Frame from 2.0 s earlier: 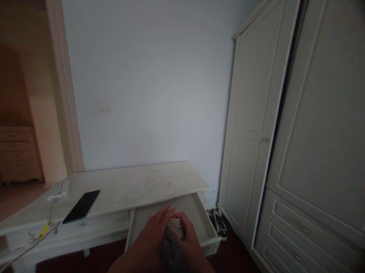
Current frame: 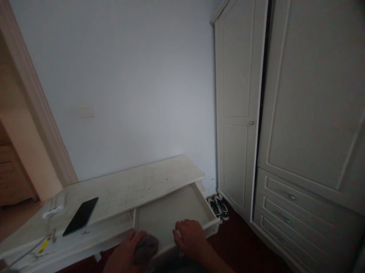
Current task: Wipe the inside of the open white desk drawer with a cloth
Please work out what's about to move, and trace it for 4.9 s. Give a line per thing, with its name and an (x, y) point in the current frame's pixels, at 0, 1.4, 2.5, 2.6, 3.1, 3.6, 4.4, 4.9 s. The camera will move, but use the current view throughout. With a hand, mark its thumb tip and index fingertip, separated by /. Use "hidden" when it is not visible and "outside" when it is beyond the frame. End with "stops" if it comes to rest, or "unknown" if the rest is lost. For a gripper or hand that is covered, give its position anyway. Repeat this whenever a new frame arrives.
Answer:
grey cloth: hidden (171, 243) (180, 235) (177, 236) (194, 225) (166, 246) (188, 225) (207, 196)
right hand: (175, 231)/(177, 232) (202, 204)/(201, 208) (191, 254)/(178, 216) (186, 255)/(176, 224) (205, 237)/(195, 219) (169, 262)/(168, 235) (195, 237)/(190, 220) (203, 191)/(205, 187)

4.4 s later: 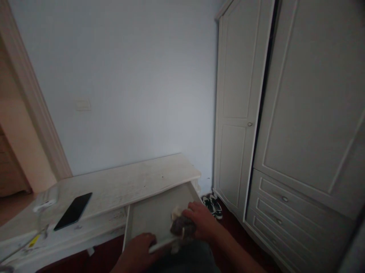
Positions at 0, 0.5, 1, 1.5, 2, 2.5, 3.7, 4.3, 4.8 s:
grey cloth: (181, 223) (202, 195) (208, 203) (201, 193) (195, 183) (184, 226) (164, 228) (159, 235) (155, 241)
left hand: (163, 249)/(155, 249) (161, 249)/(156, 248) (162, 249)/(156, 248) (161, 250)/(156, 248) (161, 255)/(158, 246) (162, 254)/(160, 236) unknown
right hand: (188, 235)/(184, 218) (199, 190)/(200, 186) (201, 200)/(201, 199) unknown

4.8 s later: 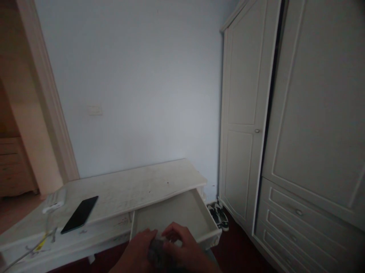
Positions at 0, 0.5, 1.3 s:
grey cloth: (160, 252) (149, 250) (132, 247)
right hand: (164, 247)/(164, 236) (172, 241)/(173, 236) (173, 237)/(176, 237)

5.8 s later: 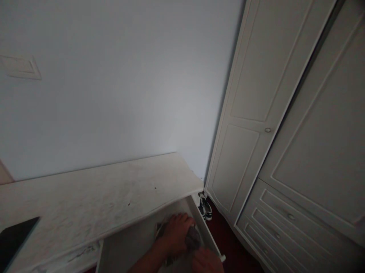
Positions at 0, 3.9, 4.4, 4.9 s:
grey cloth: (184, 240) hidden (131, 267) (131, 267)
right hand: (184, 265)/(189, 268) outside/(188, 270) stops

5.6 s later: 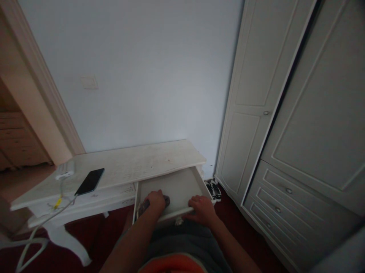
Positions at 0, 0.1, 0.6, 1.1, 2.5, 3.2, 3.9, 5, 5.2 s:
grey cloth: (154, 203) (154, 203) (154, 204) (154, 204) hidden (158, 206) (185, 178) (166, 206) (173, 205)
right hand: (183, 218)/(191, 209) (183, 217)/(191, 209) (182, 218)/(191, 209) (182, 219)/(191, 208) (174, 208)/(174, 199) (159, 215)/(156, 198) (184, 178)/(187, 172) (170, 210)/(160, 201) (183, 208)/(174, 201)

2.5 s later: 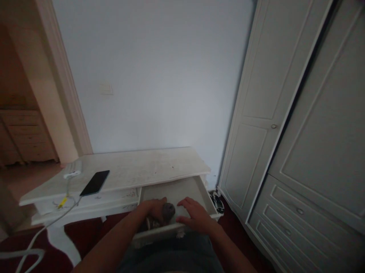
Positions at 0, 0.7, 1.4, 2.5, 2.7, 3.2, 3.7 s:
grey cloth: hidden (160, 215) (189, 187) (168, 216) (175, 215) (165, 217) (172, 193)
right hand: (177, 218)/(177, 209) (160, 225)/(158, 206) (187, 188)/(191, 181) (171, 220)/(162, 210) (186, 220)/(176, 211) (168, 222)/(162, 211) (174, 193)/(177, 188)

